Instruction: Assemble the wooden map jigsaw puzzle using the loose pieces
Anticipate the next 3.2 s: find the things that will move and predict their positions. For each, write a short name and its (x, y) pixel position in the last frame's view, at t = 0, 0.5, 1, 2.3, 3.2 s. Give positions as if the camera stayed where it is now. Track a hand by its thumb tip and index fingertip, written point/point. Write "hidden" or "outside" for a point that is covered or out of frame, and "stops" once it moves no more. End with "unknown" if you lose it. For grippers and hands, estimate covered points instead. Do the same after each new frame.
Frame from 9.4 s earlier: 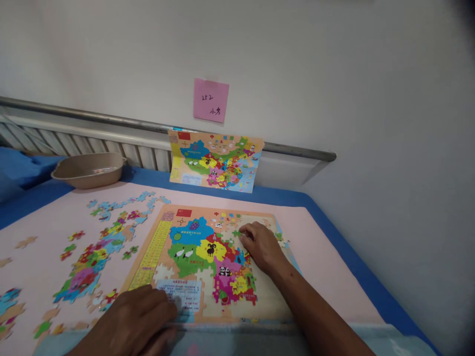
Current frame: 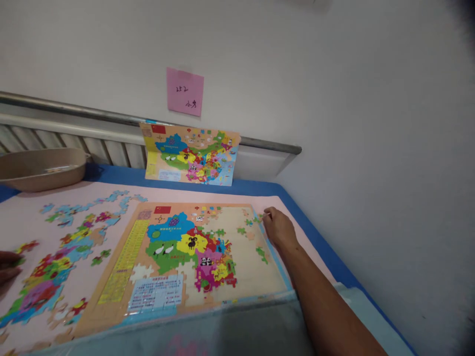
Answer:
small green and red puzzle piece: hidden (241, 229) (229, 232) (228, 243) (230, 245)
right hand: (266, 214)/(262, 212) (243, 229)/(241, 230) (232, 230)/(229, 235) (234, 244)/(230, 248) (237, 255)/(232, 254)

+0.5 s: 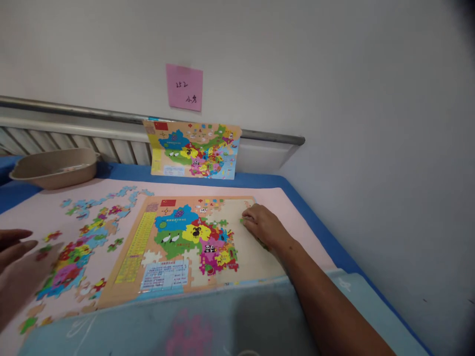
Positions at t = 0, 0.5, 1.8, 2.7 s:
small green and red puzzle piece: (243, 220) (231, 222) (230, 232) (232, 233)
right hand: (245, 219)/(243, 220) (234, 220)/(231, 225) (235, 232)/(232, 237) (239, 243)/(234, 242)

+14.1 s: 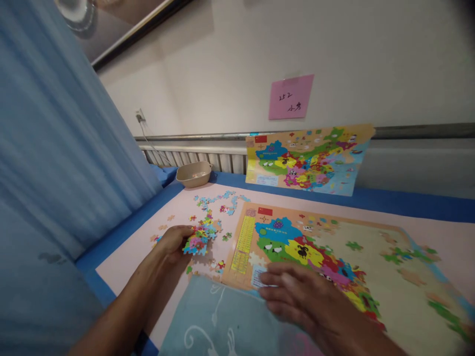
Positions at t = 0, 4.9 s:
large multicolored section of joined puzzle pieces: (201, 235) (420, 309)
right hand: (283, 270)/(267, 271) (430, 260)/(429, 272)

